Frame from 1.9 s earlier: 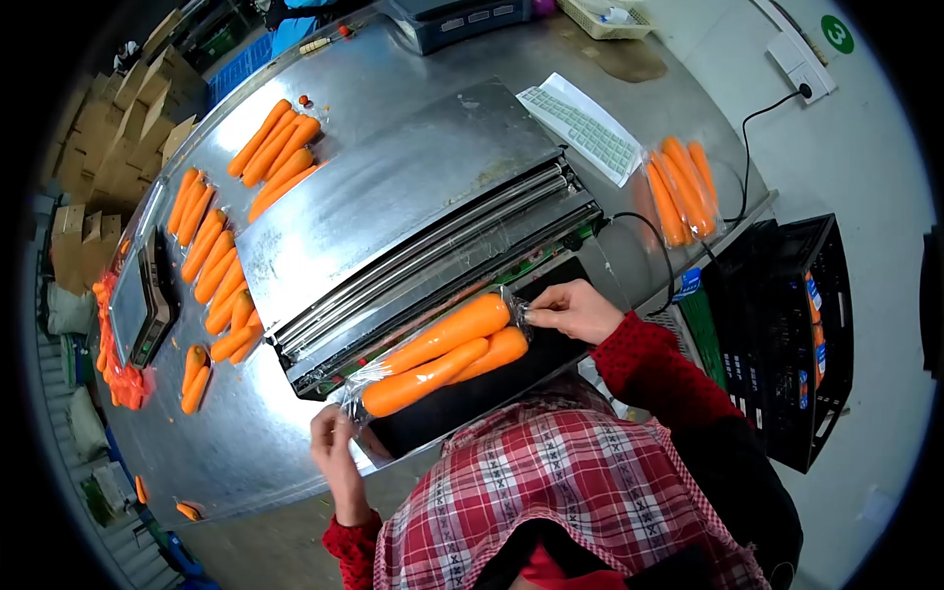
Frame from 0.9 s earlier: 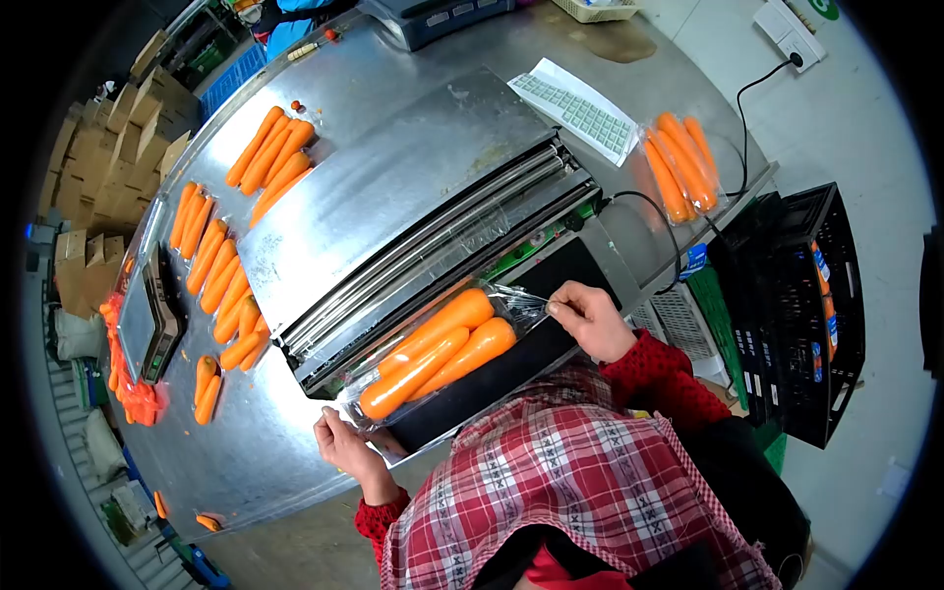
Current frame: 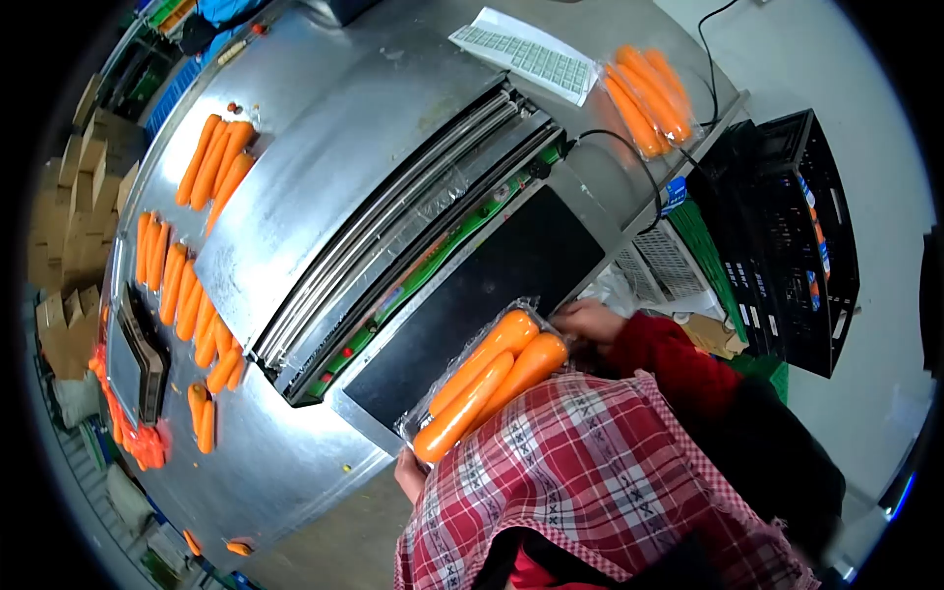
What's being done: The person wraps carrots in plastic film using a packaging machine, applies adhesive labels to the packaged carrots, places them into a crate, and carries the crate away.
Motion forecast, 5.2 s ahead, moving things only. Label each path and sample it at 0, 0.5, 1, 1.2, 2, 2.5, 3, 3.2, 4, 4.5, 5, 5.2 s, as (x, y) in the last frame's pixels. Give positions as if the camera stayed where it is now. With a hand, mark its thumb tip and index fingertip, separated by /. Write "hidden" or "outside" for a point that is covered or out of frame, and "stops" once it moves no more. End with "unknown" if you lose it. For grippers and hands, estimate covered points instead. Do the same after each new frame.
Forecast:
pack of three carrots: (487, 383) (552, 431) (640, 170) (655, 68) stops
pack of three carrots: (226, 369) (226, 369) (226, 369) (226, 369) (247, 372) (251, 388) (296, 204) (295, 202) (305, 200) (305, 200) (295, 219) (357, 310)
left hand: (412, 433)/(426, 435) (502, 470)/(476, 451) (483, 226)/(479, 221) (231, 336)/(215, 341) (273, 366)/(233, 355) (265, 384)/(231, 381) (322, 240)/(286, 166) (285, 216)/(241, 184) (284, 346)/(286, 371) (213, 230)/(223, 239) (219, 287)/(228, 299) (265, 393)/(280, 401)
right hand: (548, 320)/(551, 328) (550, 384)/(539, 398) (681, 163)/(670, 148) (712, 94)/(708, 91) (700, 102)/(705, 109) (688, 141)/(686, 143) (290, 131)/(283, 97) (304, 166)/(303, 132) (441, 173)/(464, 167) (334, 77)/(340, 88) (342, 111)/(333, 121) (421, 183)/(408, 190)

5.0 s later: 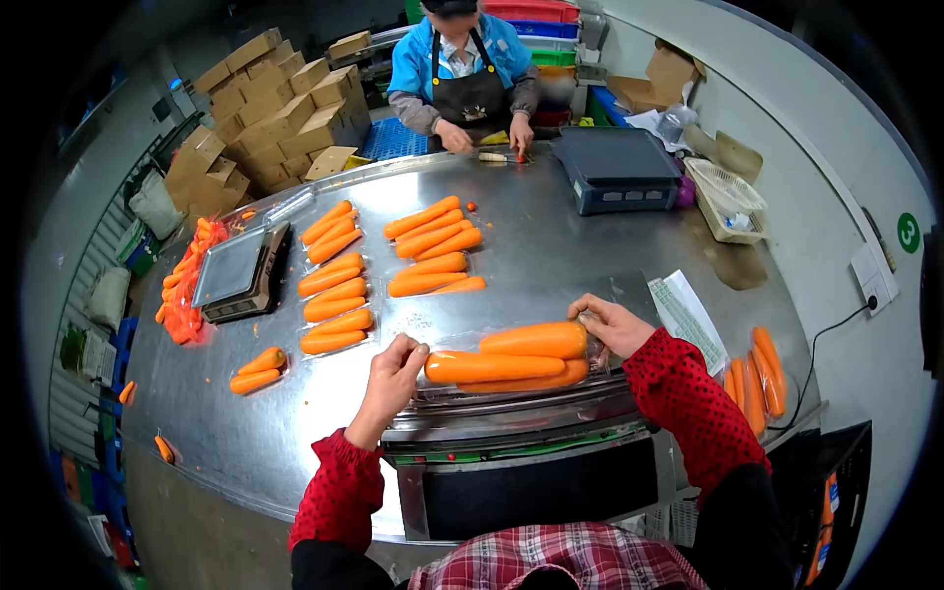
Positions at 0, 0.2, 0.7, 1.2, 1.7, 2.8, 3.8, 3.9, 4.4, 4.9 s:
pack of three carrots: (507, 358) (518, 445) (517, 481) (516, 491) (517, 491) (521, 524) (531, 577) (529, 572) (530, 568) (507, 579)
left hand: (426, 350)/(422, 361) (423, 444)/(425, 455) (408, 482)/(409, 485) (397, 494)/(406, 505) (398, 494)/(411, 505) (390, 523)/(394, 530) (501, 560)/(515, 556) (508, 554)/(521, 558) (511, 550)/(524, 560) (520, 548)/(532, 557)
right hand: (583, 320)/(572, 320) (605, 403)/(594, 402) (602, 471)/(604, 474) (627, 475)/(624, 486) (614, 467)/(617, 470) (638, 492)/(631, 502) (647, 546)/(639, 543) (626, 561)/(627, 553) (638, 520)/(630, 519) (598, 511)/(581, 502)

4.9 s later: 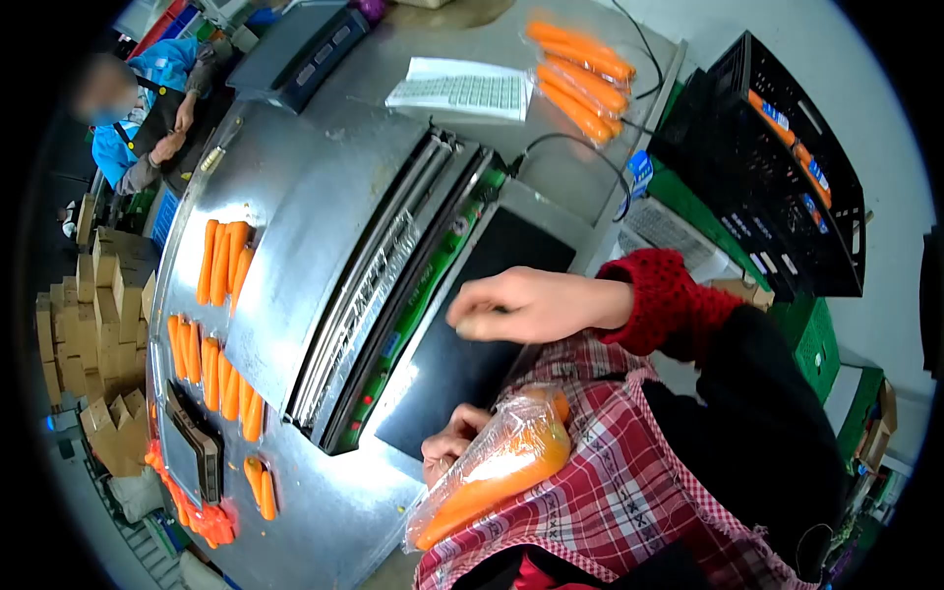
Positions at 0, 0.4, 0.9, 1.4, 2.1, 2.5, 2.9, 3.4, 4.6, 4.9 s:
pack of three carrots: (494, 468) (500, 302) (611, 146) (596, 151) (593, 153) (546, 133) stops
pack of two carrots: (238, 284) (238, 284) (238, 284) (244, 283) (243, 287) (191, 297) (299, 287) (301, 279) (364, 344) (432, 366)
left hand: (452, 442)/(477, 437) (413, 372)/(428, 364) (215, 350)/(213, 357) (252, 319)/(225, 301) (247, 320)/(227, 308) (195, 348)/(178, 322) (294, 329)/(266, 289) (312, 407)/(315, 428) (300, 433)/(310, 444) (364, 449)/(367, 446)
right hand: (470, 345)/(454, 347) (558, 200)/(540, 223) (627, 128)/(609, 135) (624, 126)/(631, 139) (617, 138)/(626, 134) (419, 112)/(404, 103) (291, 264)/(278, 244) (397, 226)/(422, 212) (351, 243)/(357, 249) (456, 240)/(463, 253)

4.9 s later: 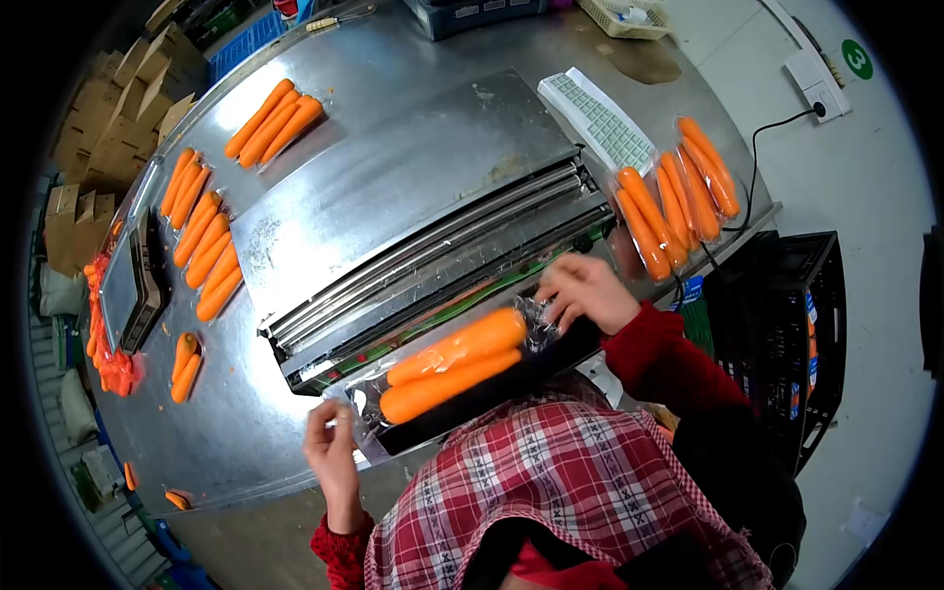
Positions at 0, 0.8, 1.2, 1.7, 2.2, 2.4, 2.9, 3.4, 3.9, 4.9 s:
pack of two carrots: (451, 364) (483, 414) (500, 465) (666, 221) (662, 206) stops
pack of two carrots: (299, 171) (299, 171) (299, 171) (299, 171) (307, 175) (304, 146) (268, 124) (350, 218) (350, 218) (441, 372)
left hand: (342, 409)/(344, 407) (422, 450)/(416, 450) (527, 460)/(530, 455) (278, 168)/(259, 168) (314, 189)/(302, 157) (319, 182)/(295, 133) (274, 156)/(261, 111) (302, 290)/(270, 272) (236, 349)/(254, 368) (338, 399)/(345, 408)
right hand: (549, 273)/(543, 286) (540, 394)/(532, 385) (519, 440)/(504, 433) (732, 250)/(703, 230) (727, 262)/(725, 266) (736, 247)/(743, 246) (684, 193)/(684, 181) (466, 174)/(472, 146) (526, 182)/(540, 213) (503, 303)/(494, 303)

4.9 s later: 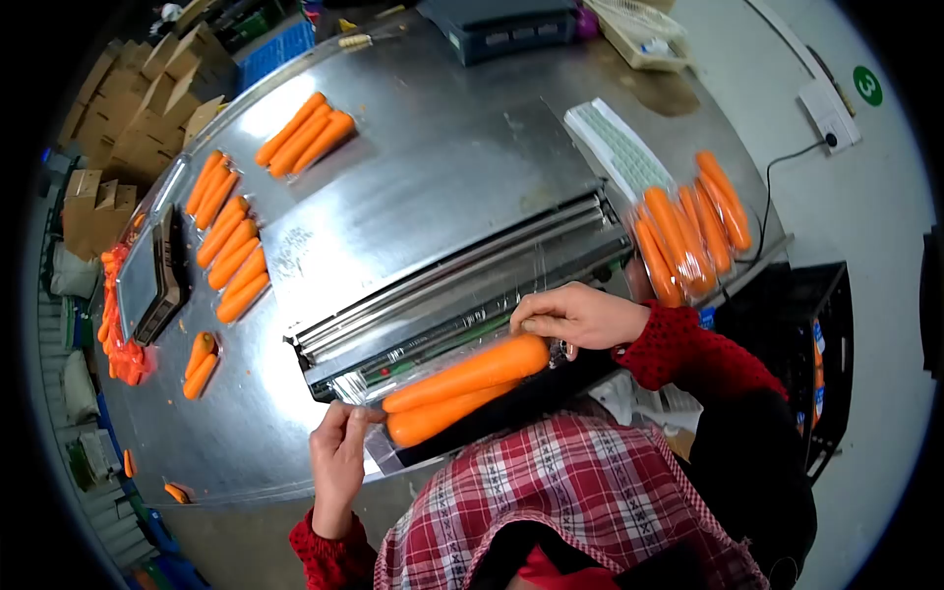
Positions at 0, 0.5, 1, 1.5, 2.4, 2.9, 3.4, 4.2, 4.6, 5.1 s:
pack of three carrots: (723, 201) (723, 201) (723, 201) (723, 201) (723, 201) (723, 201) (723, 201) (827, 253) (828, 386) (807, 385)
pack of three carrots: (655, 261) (655, 261) (655, 261) (655, 261) (655, 261) (655, 261) (650, 246) (653, 222) (803, 327) (793, 354)
pack of two carrots: (465, 389) (452, 367) (458, 382) (490, 437) (671, 466) (817, 331) stops
left hand: (362, 409)/(368, 418) (354, 414)/(362, 428) (344, 427)/(353, 440) (416, 484)/(417, 491) (731, 472)/(723, 476) (769, 345)/(762, 355) (683, 248)/(649, 236) (725, 225)/(710, 219) (852, 351)/(846, 345) (842, 369)/(840, 351)
right hand: (528, 327)/(519, 327) (560, 334)/(561, 333) (581, 340)/(580, 339) (573, 406)/(571, 410) (727, 498)/(744, 469) (846, 349)/(836, 343) (848, 298)/(845, 294) (851, 283)/(842, 256) (837, 385)/(835, 399) (816, 392)/(816, 398)

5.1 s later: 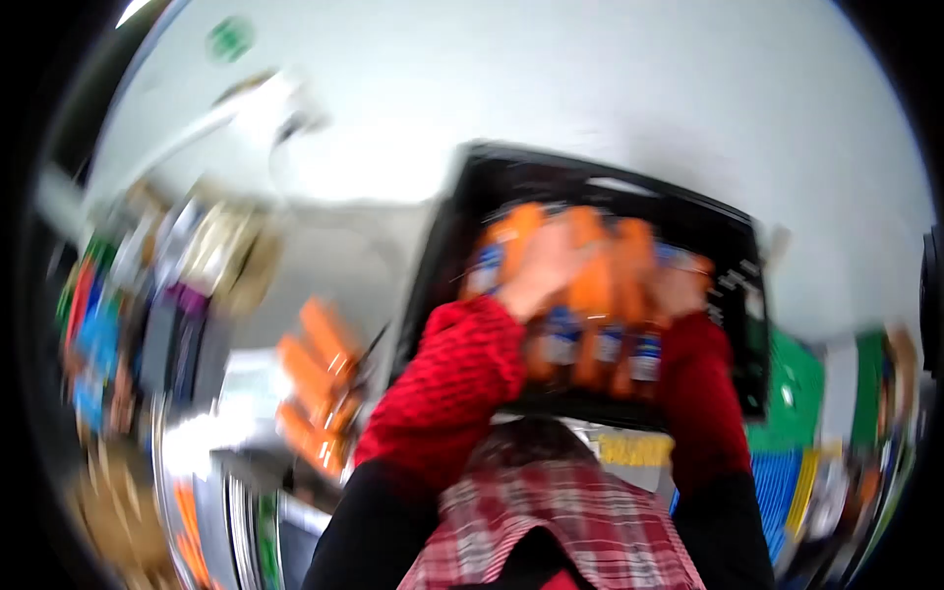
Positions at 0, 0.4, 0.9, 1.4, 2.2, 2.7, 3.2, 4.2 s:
pack of two carrots: (310, 372) (314, 372) (392, 275) (682, 273) stops
film-wrapped carrot pack: (330, 338) (330, 338) (330, 338) (330, 338) (325, 339) (333, 317) (524, 358) (531, 360)
film-wrapped carrot pack: (318, 373) (318, 373) (318, 373) (318, 373) (312, 384) (323, 383) (274, 361) (645, 365)
left hand: (594, 252)/(571, 232) (326, 366)/(290, 364) (428, 314)/(368, 262) (540, 374)/(525, 337) (314, 382)/(301, 393) (315, 369)/(319, 382) (266, 357)/(259, 355) (402, 467)/(407, 473)
right hand: (634, 280)/(656, 269) (641, 250)/(649, 242) (539, 289)/(540, 247) (682, 277)/(683, 274) (315, 364)/(326, 326) (348, 384)/(332, 288) (534, 376)/(524, 320) (659, 382)/(665, 333)

